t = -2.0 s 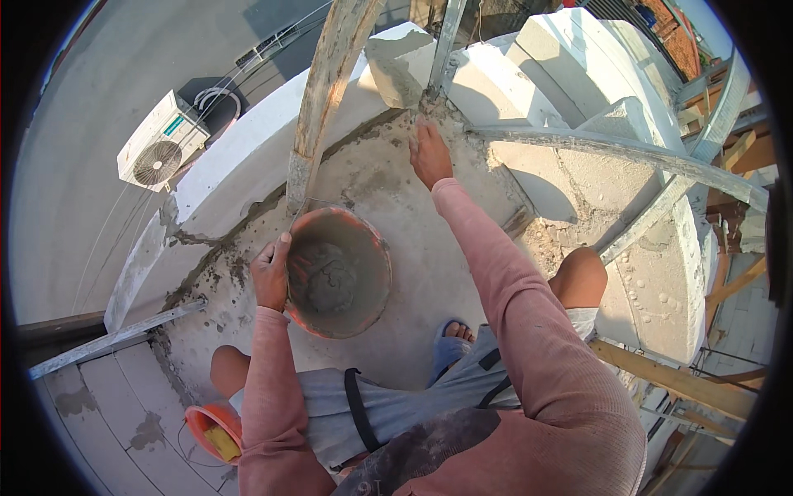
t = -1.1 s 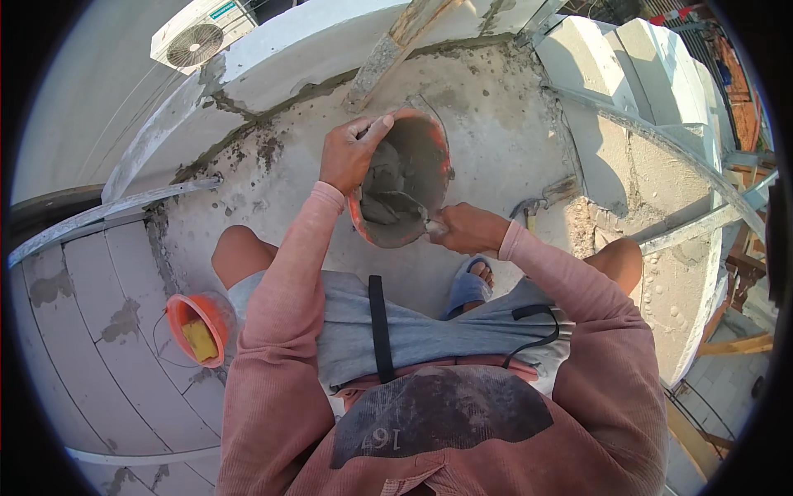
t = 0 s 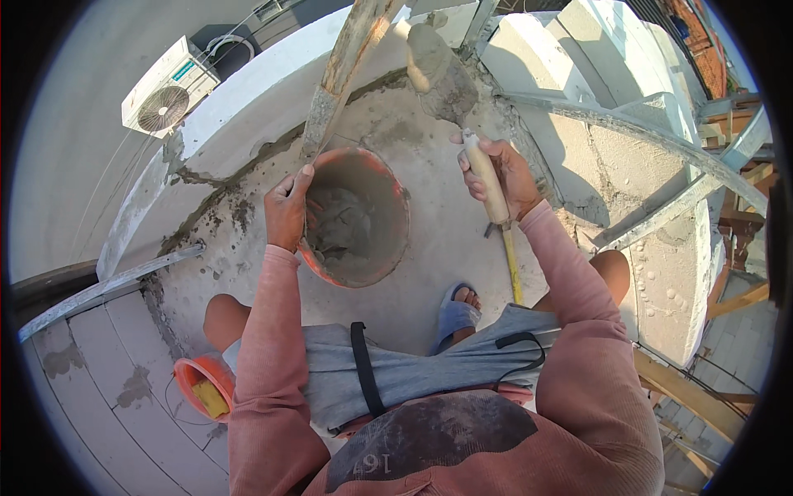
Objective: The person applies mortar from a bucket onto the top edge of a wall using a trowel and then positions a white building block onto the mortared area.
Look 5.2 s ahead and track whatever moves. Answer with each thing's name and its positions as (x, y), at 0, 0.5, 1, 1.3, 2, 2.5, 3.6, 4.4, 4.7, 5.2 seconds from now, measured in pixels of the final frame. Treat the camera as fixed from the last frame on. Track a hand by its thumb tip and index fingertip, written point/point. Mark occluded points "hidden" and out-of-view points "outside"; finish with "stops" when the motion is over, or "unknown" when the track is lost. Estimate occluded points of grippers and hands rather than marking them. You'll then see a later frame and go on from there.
orange mortar bucket: (353, 217) (355, 215) (359, 216) (367, 220) (348, 218) (339, 224) (347, 219) (349, 225) (345, 219) (304, 228)
wooden-handled trowel: (456, 109) (392, 68) (473, 157) (396, 218) (378, 261) (449, 72) (441, 100) (367, 260) (374, 249) (343, 213)
left hand: (308, 164)/(313, 185) (307, 164)/(313, 179) (323, 161)/(328, 172) (343, 163)/(343, 164) (309, 161)/(317, 176) (296, 173)/(304, 197) (300, 176)/(313, 186) (317, 169)/(323, 173) (304, 167)/(312, 171) (250, 193)/(267, 201)
right hand: (480, 137)/(454, 138) (402, 111)/(411, 83) (488, 199)/(486, 187) (418, 242)/(426, 234) (417, 271)/(405, 285) (462, 113)/(450, 102) (471, 120)/(467, 100) (387, 276)/(405, 272) (400, 268)/(405, 276) (376, 232)/(359, 249)

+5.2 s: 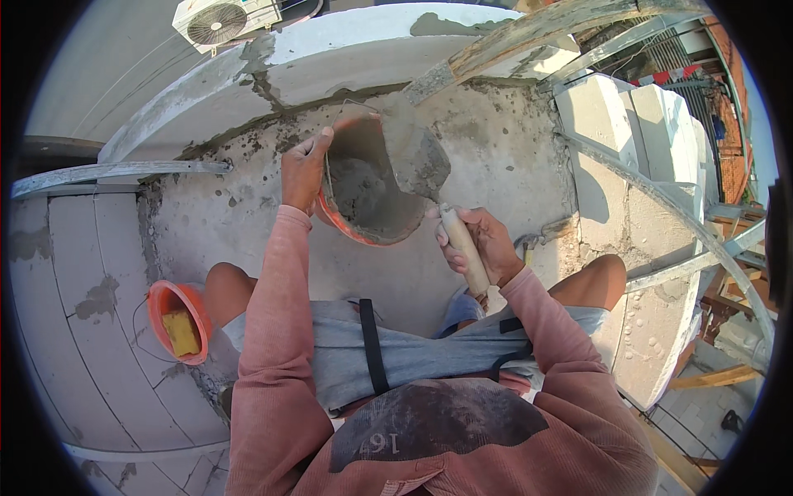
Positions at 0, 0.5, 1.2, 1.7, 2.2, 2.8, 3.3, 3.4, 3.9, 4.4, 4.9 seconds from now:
orange mortar bucket: (369, 181) (356, 187) (349, 215) (377, 208) (306, 108) (236, 40) (201, 35) (189, 54) (155, 146) (183, 167) (191, 85)
wooden-handled trowel: (429, 180) (388, 64) (431, 176) (433, 180) (335, 169) (326, 60) outside outside outside (385, 13) outside
left hand: (329, 126)/(337, 141) (307, 140)/(317, 147) (313, 202)/(303, 182) (336, 260)/(319, 233) (236, 236)/(221, 181) (144, 152)/(162, 145) (136, 140)/(150, 129) (134, 153)/(153, 136) (119, 249)/(135, 229) (147, 270)/(155, 258) (144, 161)/(154, 161)
right hand: (457, 208)/(429, 218) (388, 114)/(402, 90) (445, 230)/(441, 213) (472, 225)/(478, 206) (407, 216)/(420, 211) (401, 71)/(405, 95) outside outside outside/(430, 4) (410, 19)/(428, 24) (510, 1)/(511, 3)

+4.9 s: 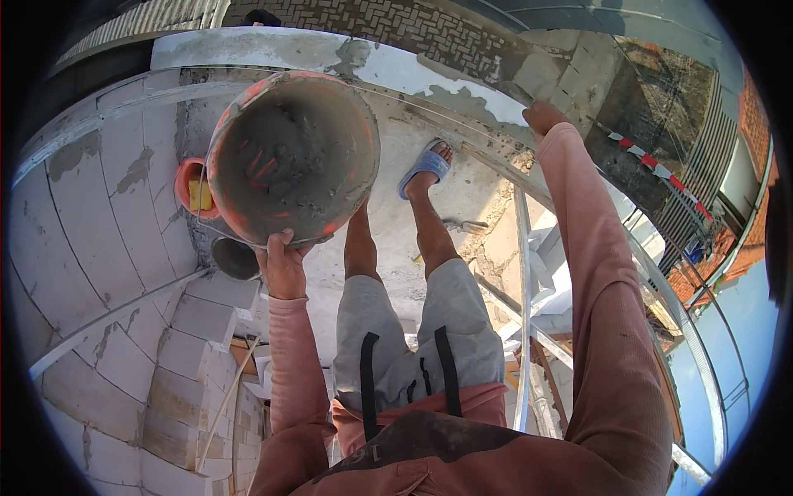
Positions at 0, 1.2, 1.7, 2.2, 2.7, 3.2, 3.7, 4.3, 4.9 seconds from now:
orange mortar bucket: (292, 160) (403, 113) (265, 107) (262, 150) (272, 140) (296, 111) (390, 106) (424, 86) (402, 25)
wooden-handled trowel: (518, 97) (404, 175) (516, 118) (467, 105) (506, 116) (549, 122) (482, 104) (423, 158) (479, 103)
left hand: (283, 227)/(272, 207) (360, 191)/(355, 164) (252, 190)/(241, 169) (255, 224)/(242, 203) (264, 221)/(248, 197) (268, 200)/(251, 173) (318, 175)/(307, 129) (350, 168)/(343, 128) (355, 108)/(341, 85)
right hand: (524, 113)/(529, 108) (448, 197)/(426, 214) (550, 152)/(532, 152) (486, 131)/(487, 123) (513, 137)/(512, 132) (551, 142)/(552, 150) (473, 175)/(488, 160) (464, 214)/(434, 202) (510, 159)/(497, 170)

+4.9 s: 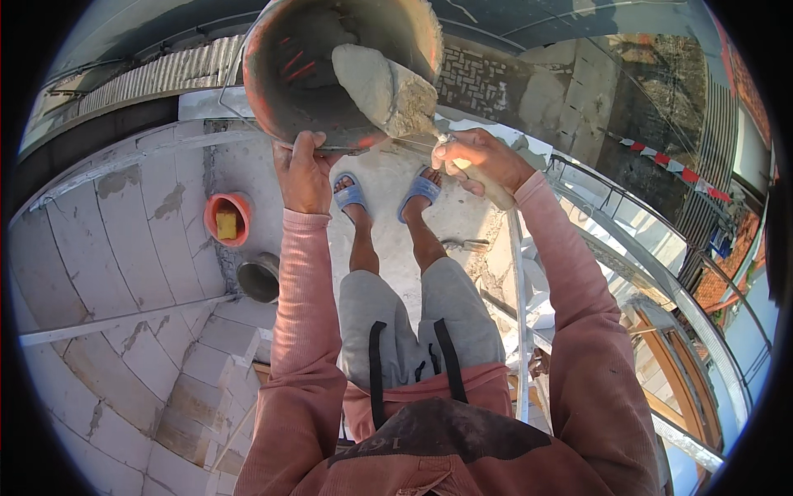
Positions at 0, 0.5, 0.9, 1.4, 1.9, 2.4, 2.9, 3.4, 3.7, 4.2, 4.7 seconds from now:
orange mortar bucket: (341, 68) (300, 80) (267, 116) (282, 139) (287, 129) (298, 124) (292, 110) (242, 113) (223, 148) (235, 147) (272, 142)
wooden-handled trowel: (411, 112) (456, 133) (511, 112) (518, 142) (528, 144) (541, 147) (536, 115) (467, 223) (374, 176) (416, 119) (472, 145)
left hand: (315, 129)/(308, 116) (285, 142)/(283, 123) (261, 184)/(257, 163) (280, 199)/(276, 179) (280, 190)/(275, 170) (286, 187)/(281, 167) (274, 170)/(264, 152) (220, 177)/(220, 154) (202, 200)/(205, 179) (212, 196)/(215, 172) unknown
right hand: (443, 151)/(441, 165) (491, 152)/(493, 157) (542, 134)/(540, 144) (530, 163)/(536, 154) (538, 165)/(544, 158) (548, 163)/(549, 160) (548, 134)/(556, 141) (480, 258)/(466, 258) (375, 193)/(365, 199) (406, 123)/(398, 129) (456, 148)/(452, 149)

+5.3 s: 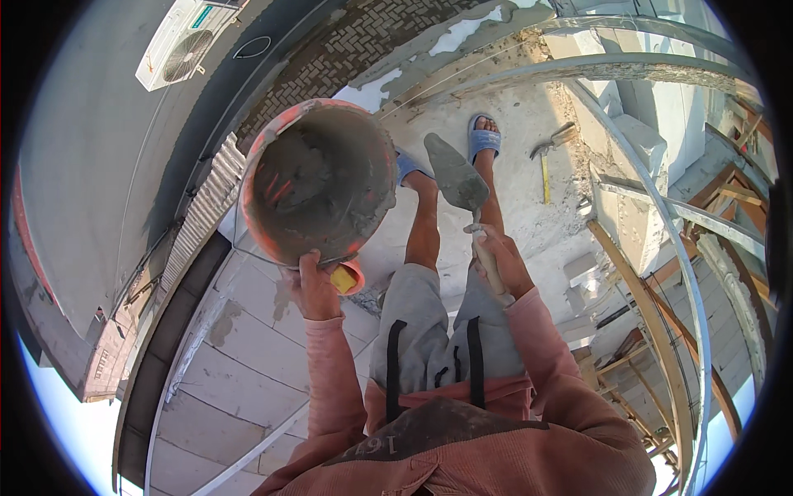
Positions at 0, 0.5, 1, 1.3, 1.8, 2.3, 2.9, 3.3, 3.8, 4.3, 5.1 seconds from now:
orange mortar bucket: (317, 184) (355, 172) (388, 155) (335, 186) (361, 229) (366, 230) (367, 225) (377, 221) (387, 215) (385, 234) (362, 211)
wooden-handled trowel: (468, 196) (426, 218) (420, 225) (553, 211) (558, 60) (536, 25) (539, 5) (550, 34) (557, 171) (414, 231) (430, 216)
left hand: (310, 249)/(294, 227) (325, 242)/(281, 200) (362, 246)/(352, 224) (330, 262)/(323, 238) (375, 286)/(359, 265) (381, 285)/(366, 265) (383, 279)/(364, 259) (392, 274)/(377, 254) (393, 266)/(381, 251) (382, 278)/(363, 260) (370, 256)/(368, 246)
right hand: (482, 231)/(468, 224) (453, 252)/(461, 250) (479, 243)/(457, 255) (590, 237)/(563, 246) (559, 86)/(556, 76) (547, 71)/(553, 47) (535, 14)/(541, 7) (546, 66)/(560, 49) (557, 211)/(560, 197) (441, 261)/(440, 240) (461, 241)/(448, 241)

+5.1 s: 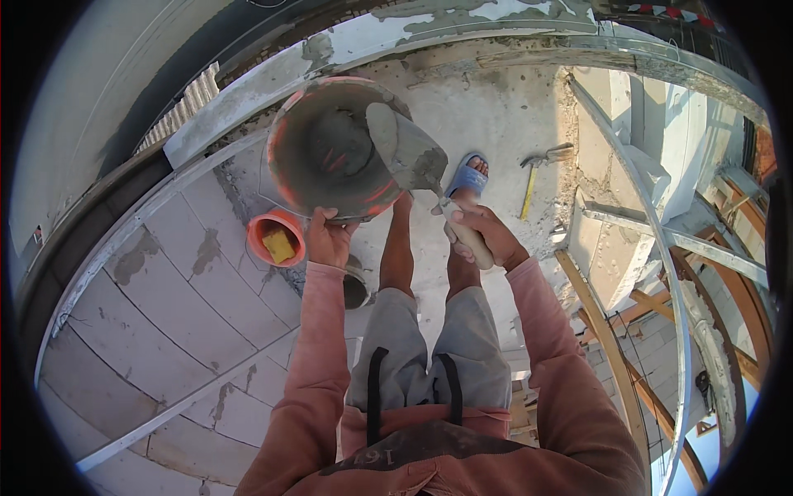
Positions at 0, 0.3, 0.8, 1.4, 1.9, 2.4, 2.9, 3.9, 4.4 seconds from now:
orange mortar bucket: (339, 149) (306, 194) (314, 222) (349, 185) (376, 180) (375, 170) (383, 166) (312, 195) (311, 212)
wooden-handled trowel: (424, 171) (435, 120) (394, 78) (408, 185) (388, 207) (403, 184) (387, 205) (429, 6) (382, 37)
left hand: (331, 207)/(332, 194) (309, 241)/(308, 225) (322, 266)/(319, 250) (337, 234)/(329, 223) (356, 234)/(340, 211) (353, 229)/(343, 208) (357, 226)/(348, 208) (309, 249)/(308, 239) (325, 264)/(315, 250)
right hand: (456, 210)/(436, 210) (449, 158)/(435, 150) (392, 107)/(404, 87) (437, 225)/(437, 197) (421, 233)/(425, 217) (431, 224)/(437, 200) (400, 239)/(410, 231) (461, 23)/(464, 28) (411, 43)/(416, 32)

